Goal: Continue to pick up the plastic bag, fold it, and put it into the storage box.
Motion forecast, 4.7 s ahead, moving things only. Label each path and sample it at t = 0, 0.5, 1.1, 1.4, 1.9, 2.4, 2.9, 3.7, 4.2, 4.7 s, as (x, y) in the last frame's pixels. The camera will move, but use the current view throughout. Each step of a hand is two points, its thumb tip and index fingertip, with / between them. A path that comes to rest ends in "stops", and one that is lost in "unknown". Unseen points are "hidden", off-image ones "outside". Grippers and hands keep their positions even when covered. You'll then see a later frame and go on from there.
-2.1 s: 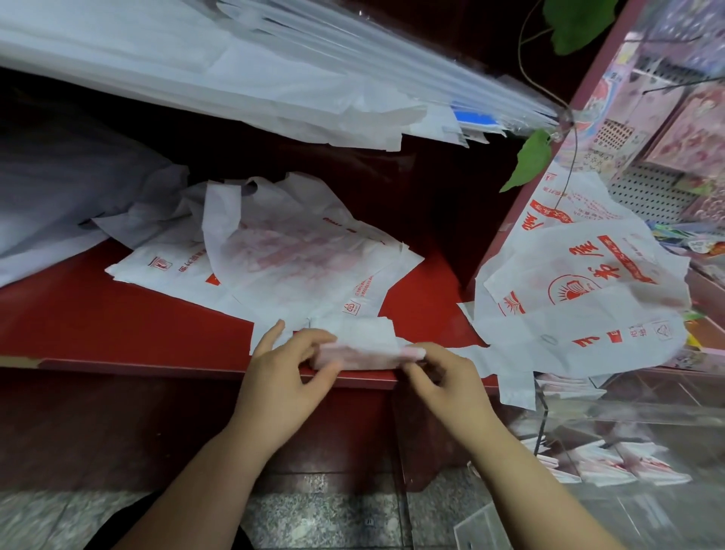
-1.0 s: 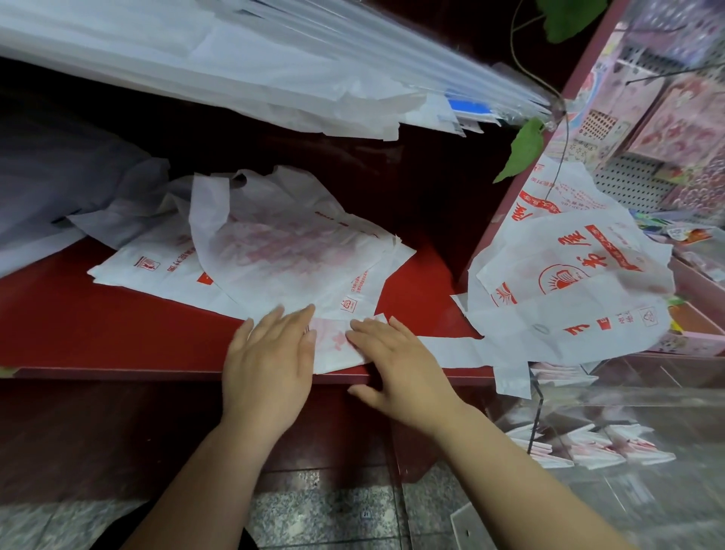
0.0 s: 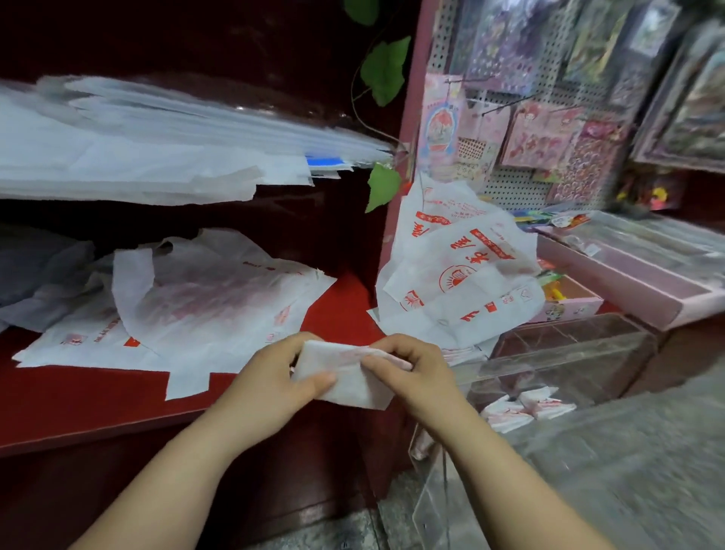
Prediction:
folded white plastic bag with faint red print: (349, 372) (490, 372) (513, 329) (524, 329) (517, 360) (503, 352) stops
white plastic bag with red print: (210, 299) (210, 299) (210, 299) (210, 299) (210, 299) (210, 299) (210, 299) (224, 300) (247, 342) (269, 365)
left hand: (338, 370)/(339, 361) (479, 369)/(485, 361) (506, 308)/(505, 310) (509, 317)/(516, 325) (514, 361)/(508, 337) (454, 367)/(446, 366) (234, 380)/(200, 363) (150, 373)/(153, 345) (135, 345)/(148, 349) (138, 366)/(145, 365)
right hand: (355, 360)/(362, 365) (493, 393)/(493, 373) (542, 402)/(537, 386) (520, 408)/(524, 380) (518, 409)/(523, 384) (538, 407)/(528, 400) (365, 389)/(358, 378) (216, 339)/(216, 346) (241, 401)/(246, 404) (272, 296)/(282, 282)

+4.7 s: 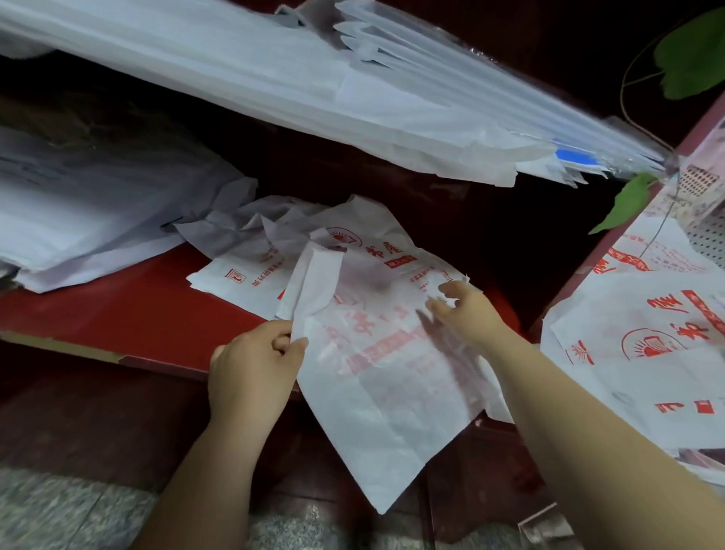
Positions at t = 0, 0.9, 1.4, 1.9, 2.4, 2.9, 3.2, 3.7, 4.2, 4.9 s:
white plastic bag with red print: (385, 361) (388, 376) (406, 400) (442, 374) (434, 407) (431, 404) (427, 402) (412, 378) (395, 385) (405, 384)
left hand: (297, 330)/(301, 330) (290, 315)/(296, 312) (312, 322)/(327, 328) (309, 331)/(344, 336) (346, 345)/(339, 307) (334, 319)/(341, 324) (335, 312)/(334, 317) (333, 297)/(319, 258) (353, 322)/(356, 287) (354, 315)/(361, 285)
right hand: (427, 295)/(436, 281) (471, 304)/(466, 310) (500, 334)/(495, 348) (541, 367)/(533, 356) (526, 375)/(525, 353) (537, 350)/(557, 397) (534, 340)/(547, 381) (510, 300)/(510, 300) (437, 309)/(440, 290) (466, 329)/(471, 308)

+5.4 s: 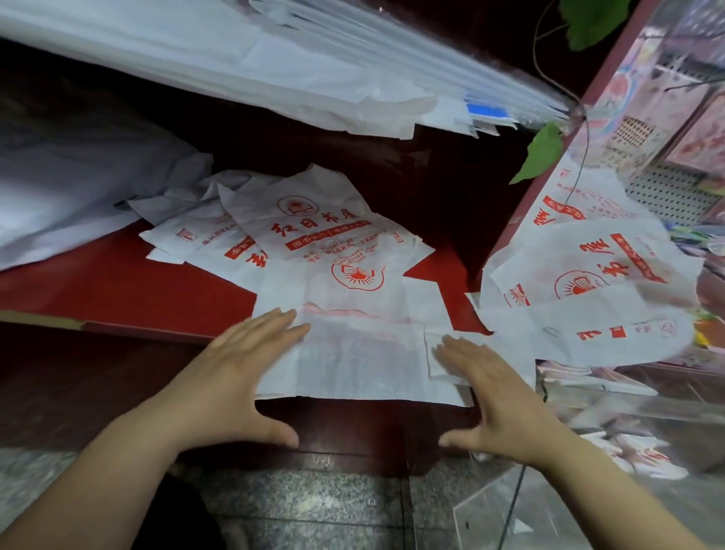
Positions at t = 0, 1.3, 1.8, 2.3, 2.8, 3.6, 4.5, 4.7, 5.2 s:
white plastic bag with red print: (357, 335) (356, 310) (359, 310) (360, 312) (347, 314) (362, 305) (323, 299) (331, 316) (372, 319)
left hand: (301, 448)/(316, 318) (262, 269)/(256, 300) (275, 268)/(242, 240) (311, 291)/(304, 255) (309, 293)/(301, 258) (322, 287)/(305, 236) (299, 288)/(291, 249) (314, 313)/(313, 279) (336, 374)/(361, 352)
right hand: (431, 444)/(422, 347) (451, 296)/(449, 315) (447, 303)/(450, 322) (418, 291)/(430, 283) (376, 302)/(381, 275) (413, 280)/(422, 280) (375, 316)/(362, 268) (347, 380)/(342, 327) (404, 351)/(394, 348)

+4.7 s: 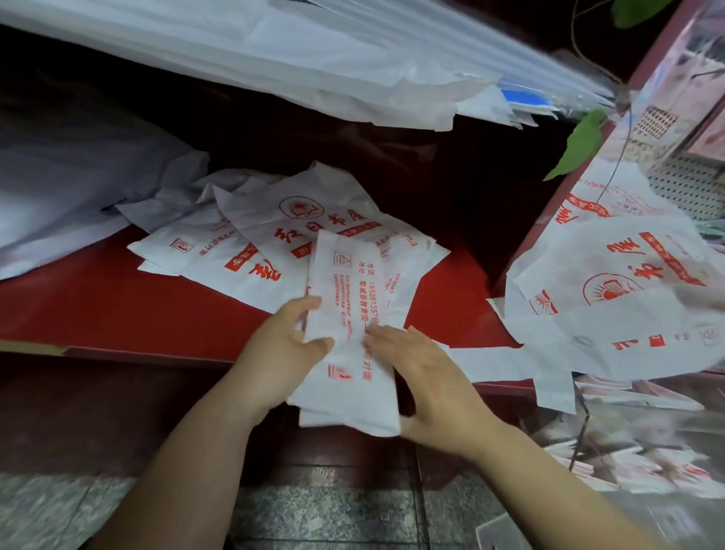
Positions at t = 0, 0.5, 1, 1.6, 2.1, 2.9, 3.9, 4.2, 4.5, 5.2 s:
white plastic bag with red print: (349, 331) (399, 338) (365, 321) (362, 325) (381, 338) (385, 332) (394, 347) (384, 344) (394, 320) (450, 319)
left hand: (330, 328)/(327, 289) (362, 404)/(384, 371) (349, 354)/(332, 365) (369, 393)/(365, 321) (363, 347)/(363, 362) (347, 312)/(337, 291) (394, 373)/(387, 298) (376, 346)/(376, 320) (367, 313)/(373, 315) (371, 347)/(370, 283)
right hand: (369, 404)/(361, 343) (434, 371)/(424, 369) (385, 310)/(411, 326) (391, 307)/(406, 291) (401, 361)/(386, 342) (416, 324)/(427, 294) (378, 383)/(388, 313) (392, 349)/(386, 329) (409, 329)/(408, 306) (478, 327)/(463, 312)

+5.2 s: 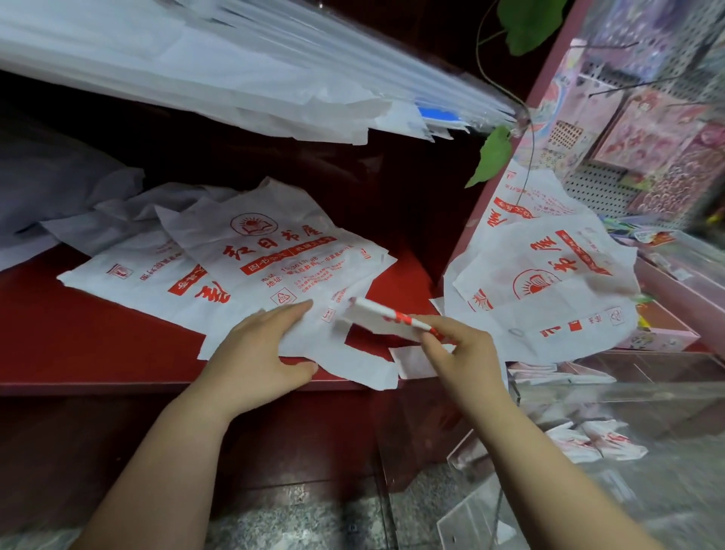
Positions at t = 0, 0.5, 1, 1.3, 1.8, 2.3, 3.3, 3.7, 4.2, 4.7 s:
white plastic bag with red print: (387, 320) (514, 368) (600, 331) (611, 342) (585, 364) (593, 373) stops
left hand: (317, 354)/(313, 291) (505, 353)/(497, 327) (593, 312)/(614, 309) (611, 326)/(634, 328) (596, 349)/(596, 349) (600, 377)/(598, 348) (295, 365)/(279, 364) (278, 346)/(278, 329) (245, 345)/(262, 314) (244, 333)/(254, 331)
right hand: (416, 325)/(402, 312) (573, 386)/(549, 365) (616, 394)/(598, 354) (615, 399)/(595, 357) (615, 397)/(609, 357) (613, 388)/(613, 354) (399, 372)/(385, 349) (323, 317)/(312, 322) (327, 300)/(326, 310) (280, 323)/(273, 300)

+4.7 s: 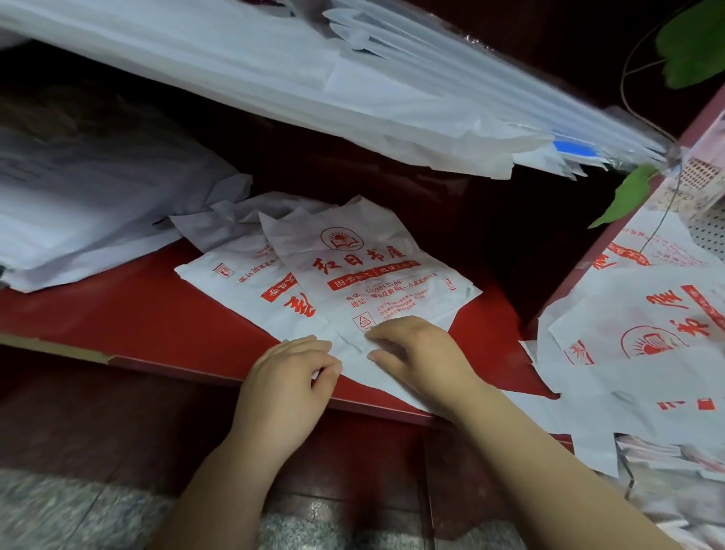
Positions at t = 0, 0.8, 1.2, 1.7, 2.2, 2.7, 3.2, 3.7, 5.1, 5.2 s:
white plastic bag with red logo and lettering: (365, 269) (383, 309) (391, 348) (399, 354) (413, 370) (445, 441) (459, 439) (433, 448) (414, 458) (412, 448)
left hand: (336, 349)/(343, 347) (320, 316)/(321, 310) (320, 316)/(305, 313) (312, 308)/(303, 313) (305, 313)/(311, 318) (364, 371)/(370, 400) (418, 440)/(405, 407) (377, 374)/(402, 395) (382, 351)/(396, 355) (370, 338)/(383, 340)
right hand: (368, 343)/(362, 318) (414, 406)/(410, 413) (447, 329)/(440, 326) (434, 286)/(436, 297) (517, 331)/(508, 335) (583, 443)/(574, 447) (696, 549)/(614, 473) (593, 480)/(596, 501) (556, 510)/(567, 530) (577, 495)/(561, 496)

